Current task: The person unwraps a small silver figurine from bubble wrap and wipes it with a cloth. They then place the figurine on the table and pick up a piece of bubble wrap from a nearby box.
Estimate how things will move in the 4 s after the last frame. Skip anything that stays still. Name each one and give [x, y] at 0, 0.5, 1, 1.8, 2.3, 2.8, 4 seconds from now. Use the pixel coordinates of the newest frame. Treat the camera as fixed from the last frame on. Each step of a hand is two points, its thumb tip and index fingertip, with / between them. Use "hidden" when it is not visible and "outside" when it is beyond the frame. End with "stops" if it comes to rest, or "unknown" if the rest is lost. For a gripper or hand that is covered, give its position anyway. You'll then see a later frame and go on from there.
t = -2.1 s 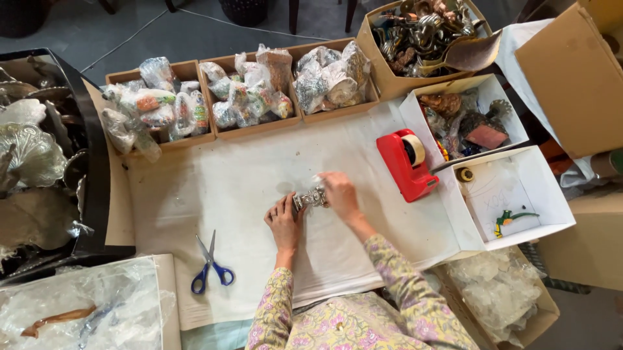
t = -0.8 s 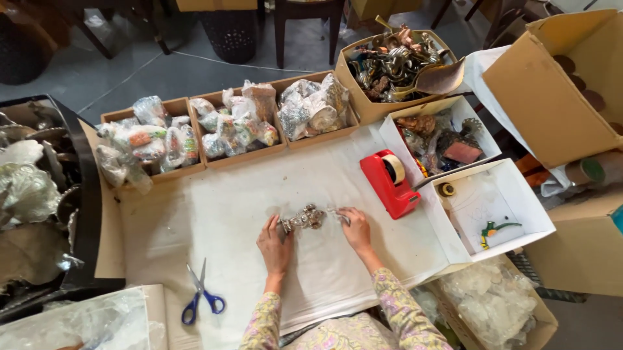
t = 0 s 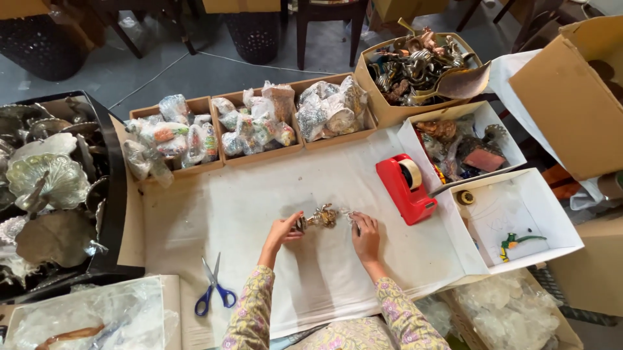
white wiping cloth: [349, 218] [353, 217] [318, 213] [326, 205] [328, 207] [330, 209] [337, 203]
left hand: [299, 213]/[300, 220] [297, 222]/[291, 215] [305, 233]/[295, 215] stops
right hand: [355, 222]/[352, 215] [354, 218]/[350, 212] [320, 229]/[312, 219] [333, 206]/[326, 201] [336, 213]/[328, 206] [328, 210]/[326, 203] [332, 201]/[333, 199]

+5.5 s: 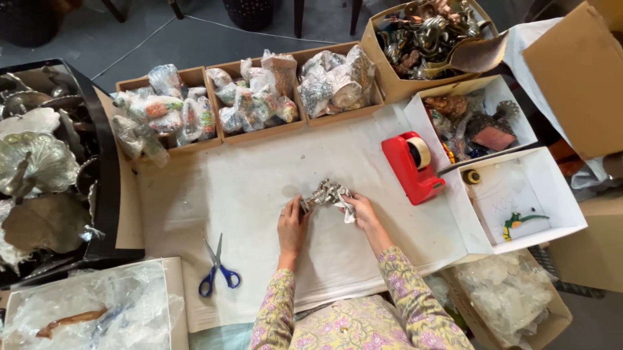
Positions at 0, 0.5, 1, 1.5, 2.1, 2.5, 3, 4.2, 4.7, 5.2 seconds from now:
small silver figurine: [322, 195] [322, 195] [311, 176] [317, 188] [317, 188] [316, 189] [314, 191] [313, 192] [311, 192] [314, 197]
white wiping cloth: [346, 207] [342, 200] [351, 199] [353, 199] [312, 197] [320, 194] [328, 195] [322, 176] [314, 172] [317, 178]
left hand: [309, 210]/[299, 193] [311, 212]/[301, 195] [320, 188]/[310, 171] [310, 213]/[315, 203] [313, 213]/[299, 201] stops
right hand: [344, 195]/[341, 192] [337, 192]/[339, 190] [351, 190]/[350, 188] [352, 193]/[354, 187] [317, 204]/[306, 194] [324, 201]/[316, 191] [333, 203]/[322, 194] [327, 179]/[322, 172] [313, 174]/[310, 172] [322, 181]/[316, 177]

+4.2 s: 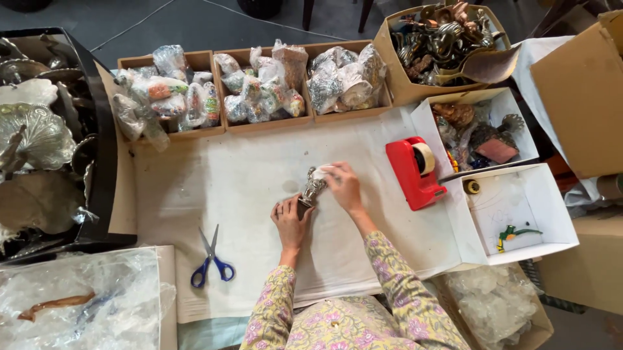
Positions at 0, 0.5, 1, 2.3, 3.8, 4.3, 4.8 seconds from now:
white wiping cloth: [323, 172] [314, 167] [317, 174] [335, 153] [324, 165] [321, 166] [335, 183]
left hand: [314, 208]/[300, 194] [312, 208]/[298, 194] [314, 210]/[301, 195] [322, 216]/[307, 209] [322, 217]/[306, 207] [323, 216]/[308, 207] [322, 220]/[309, 211]
right hand: [327, 175]/[323, 168] [313, 169]/[310, 167] [322, 178]/[316, 173] [335, 153]/[337, 145] [326, 172]/[318, 168] [323, 175]/[313, 172] [333, 192]/[327, 187]

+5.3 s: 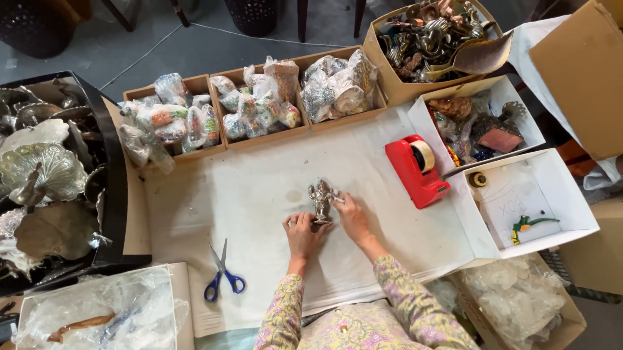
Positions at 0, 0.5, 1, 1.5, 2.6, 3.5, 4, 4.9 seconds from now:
white wiping cloth: [338, 198] [361, 176] [331, 194] [331, 197] [317, 188] [330, 171] [359, 207] [356, 204]
left hand: [330, 224]/[314, 216] [330, 223]/[315, 216] [331, 224]/[315, 216] [330, 224]/[315, 216] [326, 223]/[313, 214] [331, 224]/[314, 216] [311, 208]/[297, 199] [326, 202]/[313, 185]
right hand: [338, 206]/[332, 202] [360, 184]/[349, 180] [338, 201]/[329, 193] [333, 207]/[323, 202] [312, 191]/[315, 188] [325, 169]/[326, 165] [360, 197]/[362, 196] [359, 196]/[361, 195]

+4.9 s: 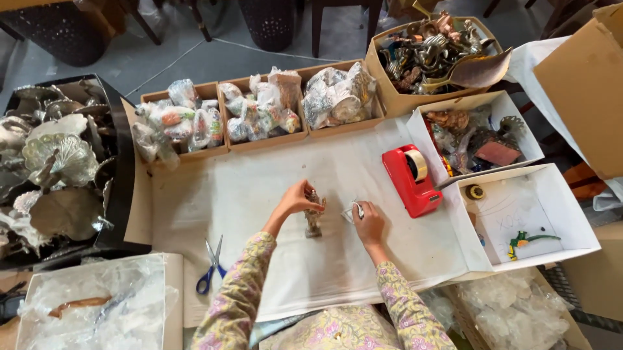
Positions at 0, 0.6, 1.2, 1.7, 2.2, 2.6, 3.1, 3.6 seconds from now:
small silver figurine: [313, 213] [300, 190] stops
white wiping cloth: [351, 212] [351, 214] [309, 205] [313, 202] [312, 206] [319, 234] [296, 249] [249, 219]
left hand: [322, 209]/[311, 192] [307, 184]/[302, 175] [313, 185]/[311, 178] [313, 185]/[310, 179] [309, 186]/[304, 179] [310, 189]/[299, 172] [296, 251]/[289, 236] [245, 222]/[239, 218]
right hand: [355, 204]/[357, 204] [354, 205]/[356, 205] [302, 205]/[302, 198] [311, 206]/[308, 198] [314, 206]/[312, 204] [325, 239]/[318, 232] [298, 242]/[295, 235] [292, 253]/[297, 236]

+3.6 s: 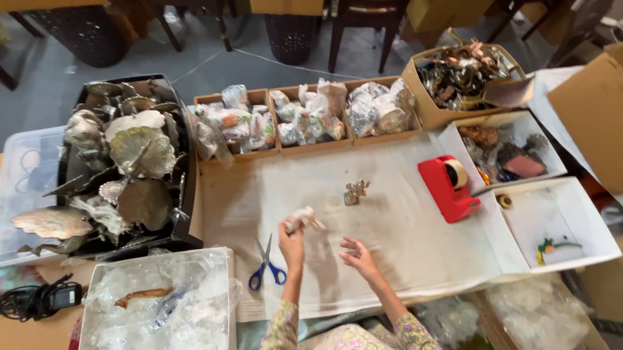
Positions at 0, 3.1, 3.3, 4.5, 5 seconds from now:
white wiping cloth: [304, 220] [265, 209] stops
left hand: [299, 223]/[292, 219] [367, 253]/[359, 237] [366, 248]/[360, 232] [374, 254]/[369, 238] [371, 251]/[366, 235]
right hand: [342, 254]/[344, 239] [462, 310]/[492, 304] [516, 293]/[535, 297] [415, 289]/[419, 282] [449, 301]/[462, 293]

